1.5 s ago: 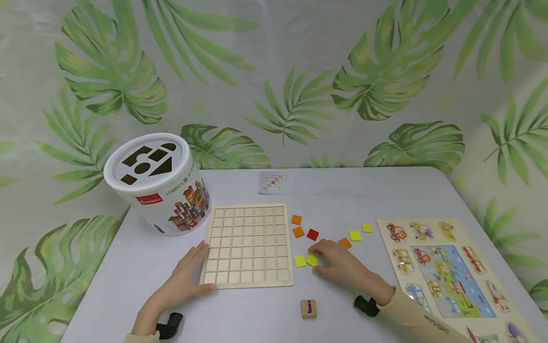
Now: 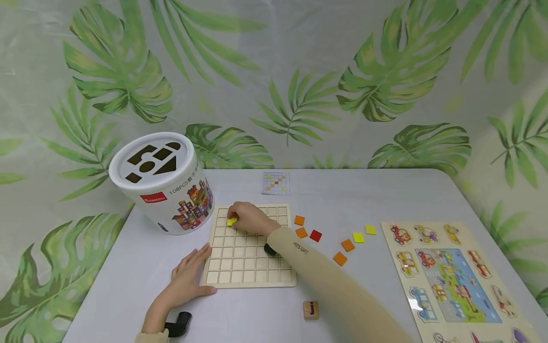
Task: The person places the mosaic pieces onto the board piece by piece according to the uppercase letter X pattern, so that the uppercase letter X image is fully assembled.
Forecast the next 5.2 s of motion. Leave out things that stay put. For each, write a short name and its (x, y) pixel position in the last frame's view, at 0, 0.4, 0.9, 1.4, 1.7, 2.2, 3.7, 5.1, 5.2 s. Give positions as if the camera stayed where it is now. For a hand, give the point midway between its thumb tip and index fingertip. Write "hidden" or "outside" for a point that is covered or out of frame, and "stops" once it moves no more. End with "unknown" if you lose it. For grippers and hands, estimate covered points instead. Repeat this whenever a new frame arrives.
orange square mosaic tile: (300, 220) (300, 220) (299, 220) (299, 220) (300, 220) (274, 220) stops
yellow square mosaic tile: (303, 262) (303, 262) (303, 262) (303, 262) (303, 262) (303, 262) (303, 262) (253, 228) (249, 229)
right hand: (235, 221) (233, 221) (274, 211) (301, 221) (300, 220) (276, 219) (323, 248) (257, 228) (254, 229)

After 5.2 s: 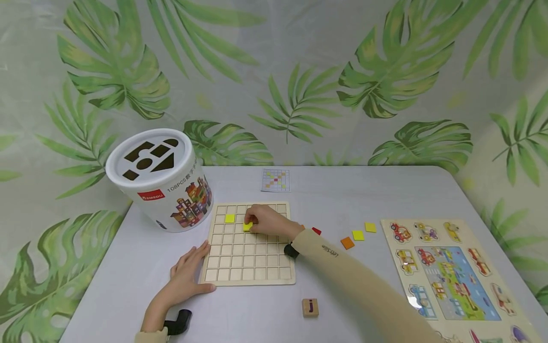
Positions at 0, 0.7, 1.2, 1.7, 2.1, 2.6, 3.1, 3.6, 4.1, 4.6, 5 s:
orange square mosaic tile: hidden hidden (300, 231) (298, 229) (276, 226) (261, 227) stops
red square mosaic tile: (317, 232) (317, 232) (317, 232) (317, 232) (317, 232) (317, 232) (316, 232) (315, 233) (294, 229) (254, 237) (249, 237)
right hand: (253, 227) (258, 224) (305, 230) (301, 229) (279, 226) (264, 228) (287, 222) (317, 235) (296, 231) (258, 237) (254, 238)

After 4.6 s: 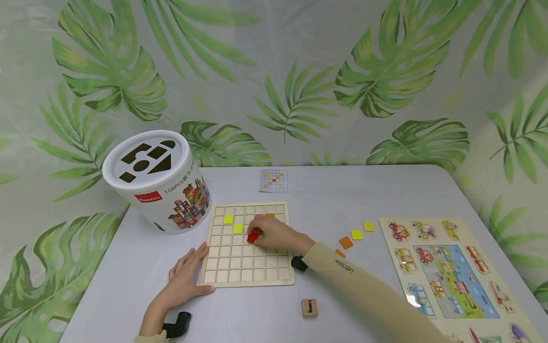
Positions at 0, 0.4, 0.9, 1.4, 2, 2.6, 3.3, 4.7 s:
orange square mosaic tile: (346, 243) (346, 243) (346, 243) (346, 243) (328, 239) (251, 247) (236, 250) (236, 250)
right hand: (256, 238) (253, 238) (300, 229) (348, 241) (330, 239) (254, 247) (241, 249) (346, 233)

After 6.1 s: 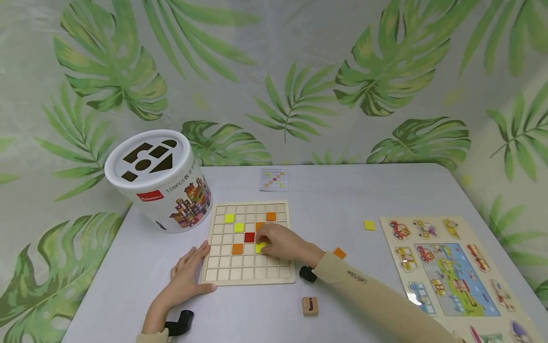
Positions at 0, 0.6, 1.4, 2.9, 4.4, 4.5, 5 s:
orange square mosaic tile: (340, 252) (338, 254) (298, 250) (225, 262) stops
yellow square mosaic tile: (369, 225) (369, 225) (369, 225) (369, 225) (308, 239) (293, 248) (272, 259)
right hand: (264, 246) (336, 251) (301, 251) (241, 249) (312, 240) (297, 248) (276, 260)

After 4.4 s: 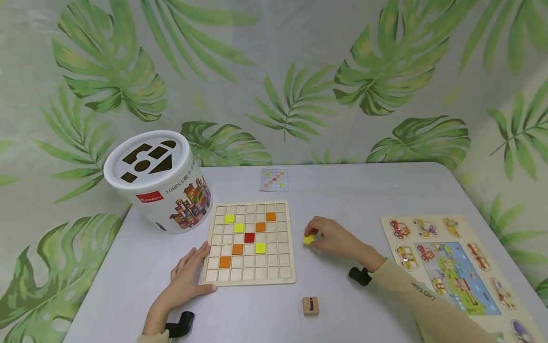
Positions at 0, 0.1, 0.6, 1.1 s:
yellow square mosaic tile: (308, 239) (293, 248) (272, 260) hidden
right hand: (312, 240) (297, 248) (276, 260) (248, 261)

